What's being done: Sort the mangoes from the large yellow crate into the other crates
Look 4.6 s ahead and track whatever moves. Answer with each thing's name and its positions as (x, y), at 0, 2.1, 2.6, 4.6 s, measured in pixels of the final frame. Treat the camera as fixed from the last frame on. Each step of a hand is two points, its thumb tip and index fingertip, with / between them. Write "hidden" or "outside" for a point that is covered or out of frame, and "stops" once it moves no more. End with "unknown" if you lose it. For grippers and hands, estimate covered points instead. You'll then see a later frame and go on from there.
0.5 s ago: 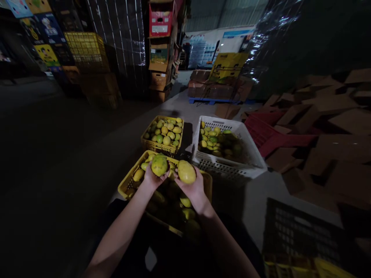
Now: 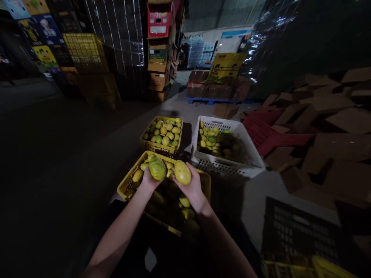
green-yellow mottled mango: (158, 168) (162, 186) (188, 172) (189, 174)
pale yellow mango: (182, 172) (165, 168) (161, 166) (159, 169)
left hand: (156, 161)/(160, 156) (162, 168)/(162, 162) (155, 156)/(162, 155) (153, 162)/(159, 160)
right hand: (184, 161)/(182, 164) (156, 194)/(161, 177) (192, 161)/(186, 164) (191, 170)/(188, 164)

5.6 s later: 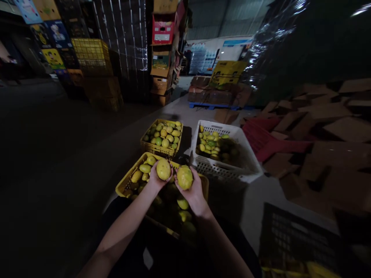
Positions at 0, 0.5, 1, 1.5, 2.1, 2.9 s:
green-yellow mottled mango: (196, 183) (202, 188) (203, 192) (194, 186) (188, 175) (181, 171)
pale yellow mango: (163, 170) (173, 172) (173, 175) (167, 173) (166, 168) (160, 166)
left hand: (161, 161)/(166, 159) (172, 163)/(178, 163) (173, 165)/(179, 167) (164, 166)/(168, 164) (165, 158)/(169, 155) (156, 160)/(161, 154)

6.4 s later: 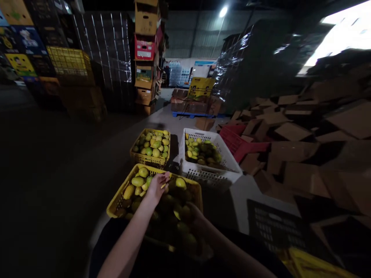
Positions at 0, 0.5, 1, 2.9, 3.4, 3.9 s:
large yellow-green mango: hidden hidden hidden (171, 186) (187, 190) (204, 194)
left hand: (163, 176)/(167, 173) (149, 174)/(152, 170) (159, 211)/(154, 204) unknown

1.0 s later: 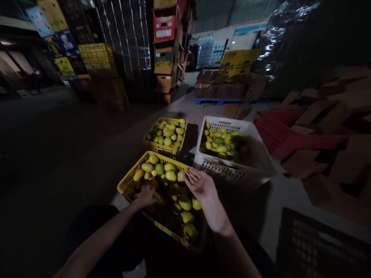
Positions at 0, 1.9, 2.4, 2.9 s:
large yellow-green mango: hidden (174, 174) (191, 180) (211, 187)
right hand: (194, 170)/(196, 169) (174, 164)/(175, 166) unknown

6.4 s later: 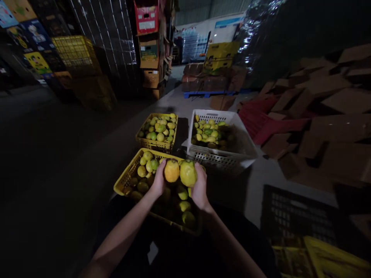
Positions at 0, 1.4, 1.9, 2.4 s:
large yellow-green mango: (188, 173) hidden hidden (174, 166)
orange-yellow mango: (172, 171) (162, 164) (159, 163) hidden
left hand: (166, 159)/(171, 162) (157, 156)/(161, 157) (156, 153)/(160, 155) unknown

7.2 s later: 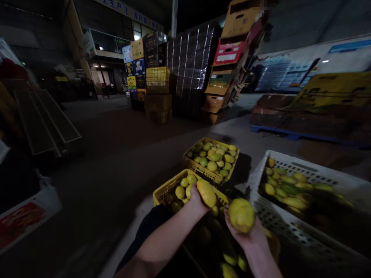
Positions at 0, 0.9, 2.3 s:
large yellow-green mango: hidden (236, 208) (245, 205)
orange-yellow mango: (206, 193) (206, 190) (217, 186)
left hand: (194, 182)/(206, 183) (203, 178)/(210, 181) (226, 197)/(214, 180)

